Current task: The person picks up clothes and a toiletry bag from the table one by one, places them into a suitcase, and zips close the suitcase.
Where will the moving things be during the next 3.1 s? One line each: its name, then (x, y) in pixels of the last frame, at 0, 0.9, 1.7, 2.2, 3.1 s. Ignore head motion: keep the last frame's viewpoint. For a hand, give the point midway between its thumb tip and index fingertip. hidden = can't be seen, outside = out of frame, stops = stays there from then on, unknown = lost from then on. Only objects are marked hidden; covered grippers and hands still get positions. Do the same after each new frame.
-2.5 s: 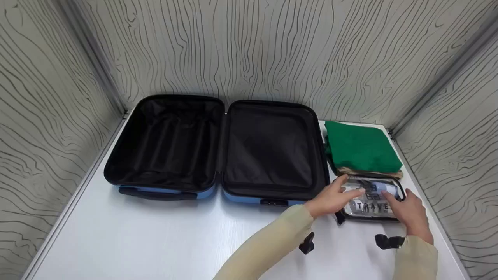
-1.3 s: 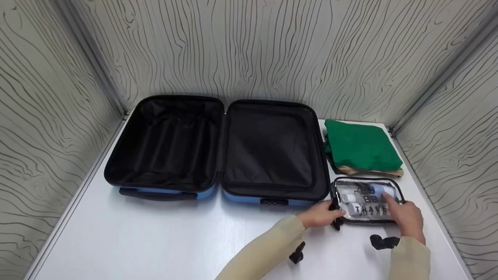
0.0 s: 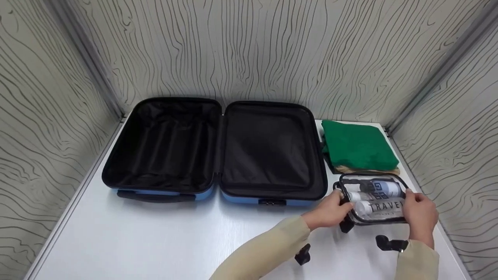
clear travel toiletry bag: (373, 198) (364, 179) (343, 166) (329, 159) (309, 142)
left hand: (355, 210) (340, 187) (316, 170) (301, 162) (281, 145)
right hand: (418, 198) (407, 184) (384, 174) (370, 167) (348, 153)

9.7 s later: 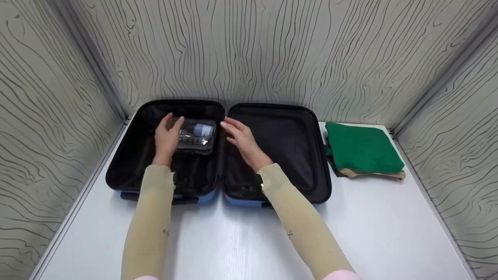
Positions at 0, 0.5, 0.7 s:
left hand: (182, 121) (204, 122) (212, 124)
right hand: (230, 128) (252, 121) (263, 119)

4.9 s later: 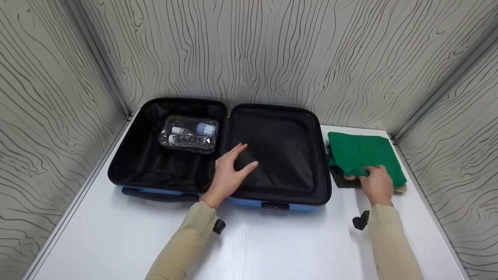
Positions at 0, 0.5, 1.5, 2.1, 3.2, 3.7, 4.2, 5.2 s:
folded green garment: (366, 158) (369, 167) (373, 185) (371, 186) (371, 186) (371, 186) (371, 186) (373, 193)
folded tan garment: (352, 178) (353, 188) (354, 211) (368, 217) stops
folded dark garment: (338, 179) (340, 189) (341, 206) stops
left hand: (257, 160) (264, 161) (277, 166) (308, 172) (344, 158) (365, 184) (359, 207) (356, 219)
right hand: (368, 178) (372, 191) (371, 210) (386, 204) (407, 199) (406, 199) (415, 202) unknown

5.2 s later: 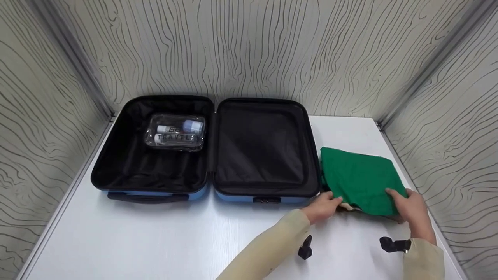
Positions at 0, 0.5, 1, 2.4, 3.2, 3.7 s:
folded green garment: (362, 180) (362, 181) (361, 183) (365, 168) (367, 160) (355, 161)
left hand: (347, 207) (351, 204) (351, 203) (346, 196) (339, 162) (332, 154)

